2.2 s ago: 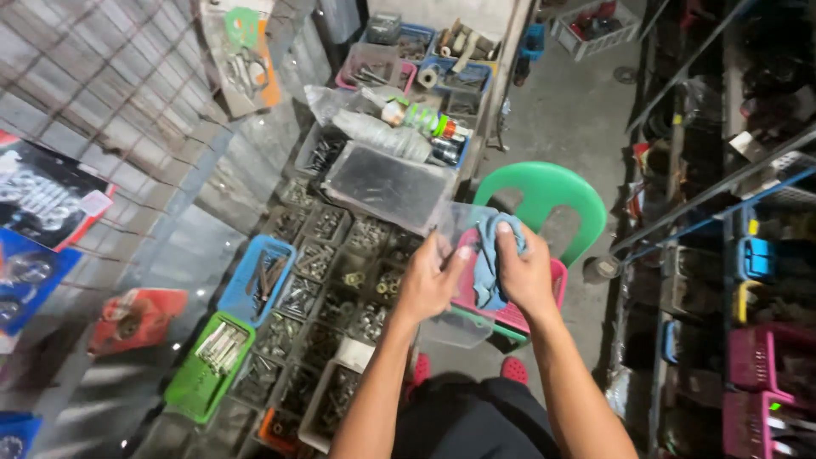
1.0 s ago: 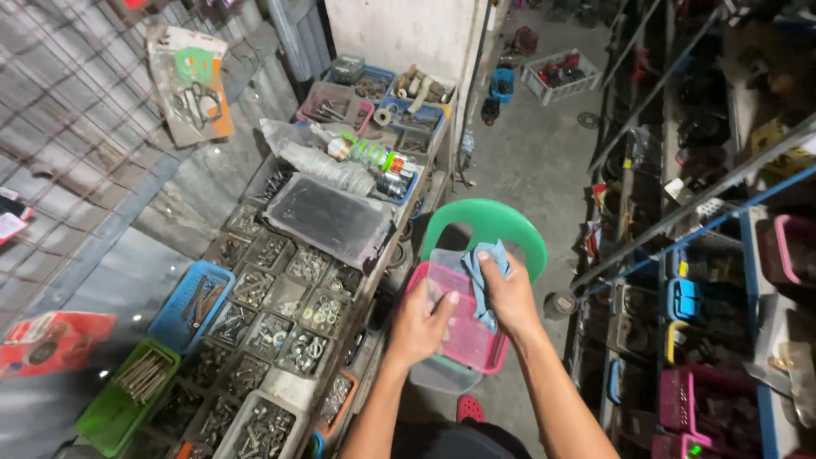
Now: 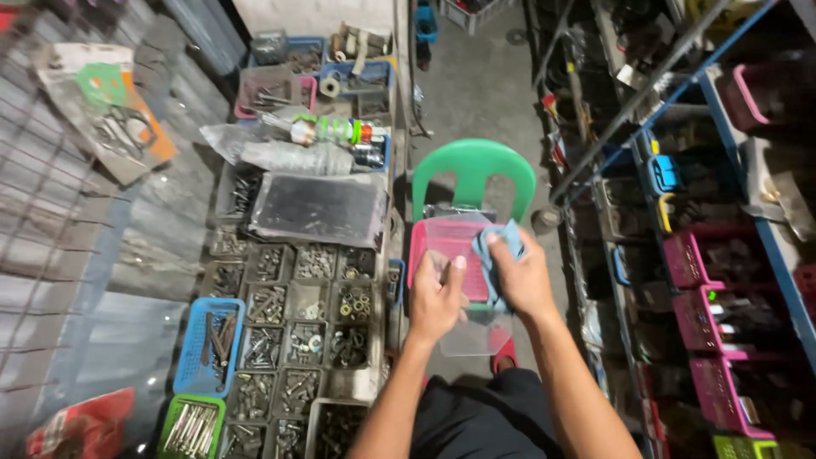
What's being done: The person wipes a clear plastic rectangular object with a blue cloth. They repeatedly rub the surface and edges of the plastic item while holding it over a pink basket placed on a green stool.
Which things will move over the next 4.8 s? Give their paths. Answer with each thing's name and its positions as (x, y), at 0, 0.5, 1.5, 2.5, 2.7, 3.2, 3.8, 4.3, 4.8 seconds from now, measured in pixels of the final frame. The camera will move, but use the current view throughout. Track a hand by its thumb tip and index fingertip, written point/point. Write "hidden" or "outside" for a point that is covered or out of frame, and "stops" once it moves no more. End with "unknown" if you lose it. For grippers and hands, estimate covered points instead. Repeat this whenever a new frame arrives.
clear plastic cover plate: (468, 286) (508, 273) (461, 271) (478, 243) (506, 254) (440, 249) (445, 267) (487, 261) (494, 237)
blue cloth: (495, 258) (537, 247) (496, 259) (520, 259) (541, 225) (494, 292) (472, 248) (526, 222) (541, 174)
left hand: (457, 261)/(456, 273) (499, 250)/(496, 263) (447, 253)/(443, 264) (467, 220)/(461, 232) (495, 233)/(487, 242) (425, 235)/(424, 240) (449, 259)/(425, 243) (484, 301)/(497, 229) (487, 229)/(491, 193)
right hand: (481, 235)/(488, 246) (528, 230)/(534, 242) (485, 250)/(490, 253) (509, 239)/(515, 248) (532, 206)/(535, 212) (479, 275)/(482, 287) (468, 223)/(471, 241) (517, 199)/(520, 213) (530, 163)/(537, 142)

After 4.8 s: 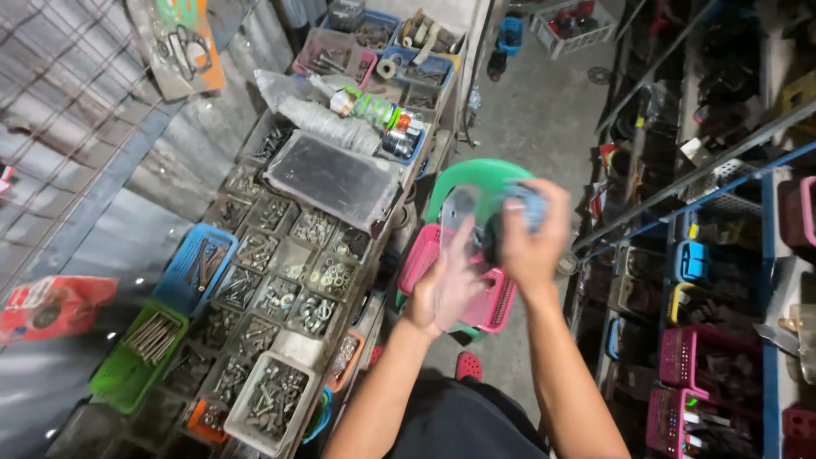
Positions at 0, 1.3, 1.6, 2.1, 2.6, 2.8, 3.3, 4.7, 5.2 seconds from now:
clear plastic cover plate: (455, 259) (399, 246) (424, 230) (457, 249) (438, 250) (402, 256) (351, 242) (483, 287) (438, 253)
blue cloth: (516, 214) (404, 188) (391, 271) (474, 226) (481, 234) (471, 227) (326, 274) (482, 245) (431, 313)
left hand: (447, 249)/(471, 217) (379, 231)/(413, 219) (379, 202)/(440, 205) (441, 240)/(446, 202) (399, 245)/(422, 222) (367, 245)/(388, 211) (320, 237)/(347, 210) (453, 260)/(487, 237) (382, 248)/(439, 221)
right hand: (510, 200)/(523, 182) (409, 209)/(413, 166) (395, 296)/(382, 261) (481, 236)/(473, 199) (502, 202)/(493, 191) (500, 200)/(494, 183) (333, 293)/(328, 252) (483, 255)/(480, 213) (431, 339)/(422, 292)

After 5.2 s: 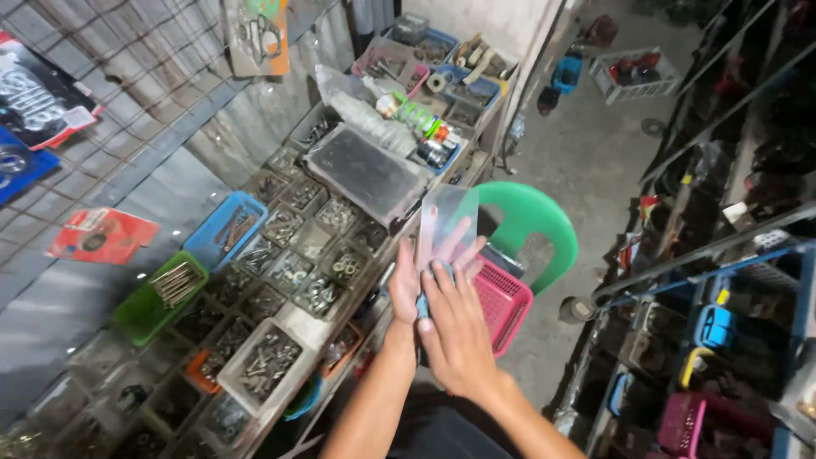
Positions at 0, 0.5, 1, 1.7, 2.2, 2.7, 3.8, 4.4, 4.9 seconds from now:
clear plastic cover plate: (446, 242) (365, 231) (355, 236) (458, 227) (440, 207) (384, 204) (359, 237) (442, 269) (459, 254)
blue cloth: (427, 296) (340, 210) (372, 172) (522, 199) (463, 255) (400, 249) (368, 187) (463, 221) (469, 236)
left hand: (393, 227)/(453, 213) (330, 204)/(374, 191) (342, 224)/(359, 222) (437, 224)/(439, 200) (419, 207)/(415, 192) (396, 204)/(363, 168) (352, 211)/(384, 203) (446, 242)/(458, 210) (448, 236)/(464, 215)
right hand: (422, 320)/(423, 273) (343, 219)/(348, 179) (369, 177)/(379, 150) (549, 182)/(524, 178) (464, 232)/(461, 246) (392, 256)/(399, 252) (357, 192)/(370, 153) (466, 213)/(468, 197) (469, 223)/(470, 216)

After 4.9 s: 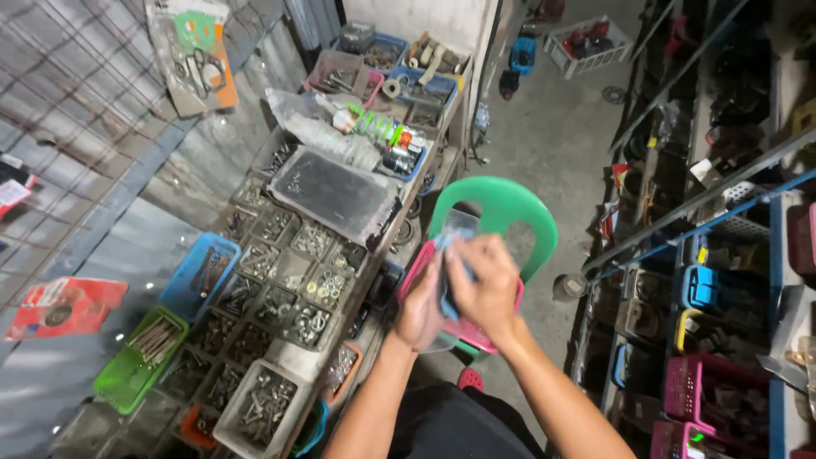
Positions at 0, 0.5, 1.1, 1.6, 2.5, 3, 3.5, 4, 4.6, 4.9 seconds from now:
clear plastic cover plate: (444, 282) (371, 249) (320, 232) (338, 229) (372, 228) (355, 239) (369, 227) (416, 239) (367, 244) (351, 254)
blue cloth: (450, 265) (353, 273) (308, 301) (372, 301) (423, 306) (381, 296) (425, 298) (457, 229) (397, 230) (380, 262)
left hand: (429, 266)/(442, 240) (342, 236)/(384, 219) (292, 216)/(314, 199) (362, 203)/(319, 208) (371, 221)/(370, 227) (345, 239)/(341, 231) (357, 231)/(353, 225) (412, 240)/(400, 233) (352, 244)/(352, 243) (337, 247)/(341, 246)
right hand: (449, 252)/(448, 245) (357, 265)/(351, 241) (306, 292)/(304, 271) (376, 272)/(383, 263) (417, 276)/(419, 290) (381, 272)/(379, 283) (421, 275)/(419, 282) (494, 227)/(484, 197) (400, 215)/(400, 233) (379, 246)/(383, 265)

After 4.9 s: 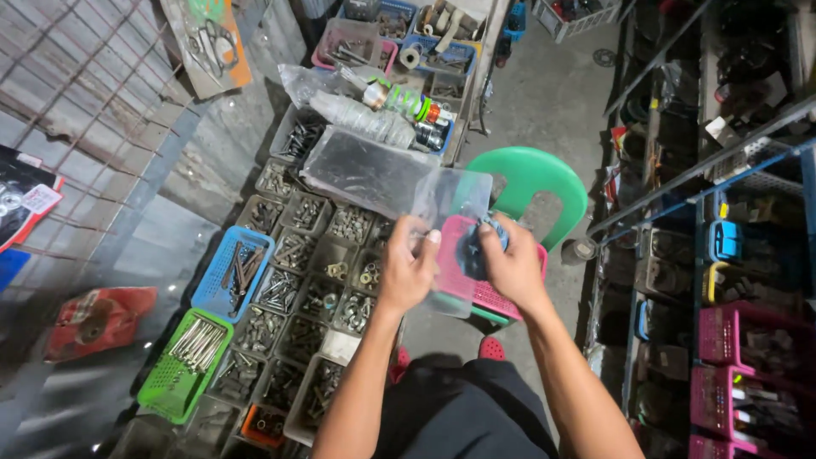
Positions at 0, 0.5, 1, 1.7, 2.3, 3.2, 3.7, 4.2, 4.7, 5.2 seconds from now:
clear plastic cover plate: (447, 240) (485, 246) (557, 242) (451, 231) (438, 215) (506, 222) (495, 207) (489, 219) (531, 245) (531, 245)
blue cloth: (481, 246) (516, 252) (595, 266) (497, 285) (478, 277) (534, 232) (518, 219) (514, 232) (530, 213) (483, 212)
pink and black plate frame in plastic sleeve: (369, 173) (369, 173) (369, 173) (369, 173) (369, 173) (369, 173) (369, 173) (369, 173) (369, 173) (424, 190)
left hand: (433, 234)/(433, 232) (472, 240)/(469, 237) (546, 237)/(542, 233) (433, 233)/(431, 232) (425, 226)/(422, 219) (491, 209)/(483, 202) (485, 201)/(481, 191) (476, 221)/(468, 209) (538, 204)/(540, 183) (443, 221)/(431, 222)
right hand: (479, 230)/(484, 250) (516, 237)/(520, 252) (595, 248)/(602, 262) (491, 280)/(499, 292) (481, 257)/(481, 242) (534, 223)/(536, 220) (520, 211)/(524, 207) (516, 223)/(517, 220) (529, 211)/(526, 201) (476, 198)/(475, 194)

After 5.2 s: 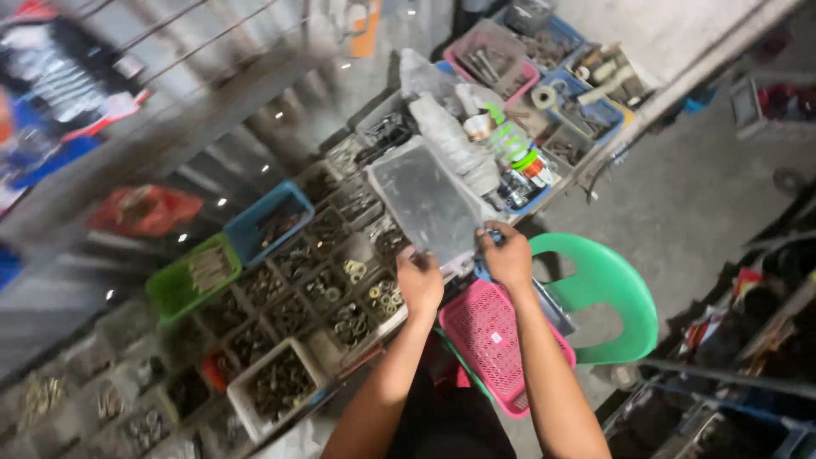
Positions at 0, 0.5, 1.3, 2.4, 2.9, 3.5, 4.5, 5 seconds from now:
blue cloth: (487, 255) (488, 274) (412, 353) (526, 444) outside outside outside outside
pink and black plate frame in plastic sleeve: (428, 201) (426, 205) (366, 210) (484, 285) (448, 324) (367, 315) (381, 309) (529, 290)
left hand: (430, 254)/(418, 249) (432, 260)/(418, 252) (339, 265)/(345, 257) (416, 310)/(417, 282) (463, 290)/(493, 316) (354, 300)/(356, 333) (335, 332)/(385, 350) (474, 261)/(491, 241)
right hand: (481, 236)/(484, 228) (488, 247)/(488, 239) (407, 336)/(413, 322) (550, 411)/(549, 387) outside outside/(512, 452) outside (565, 453)/(584, 429)

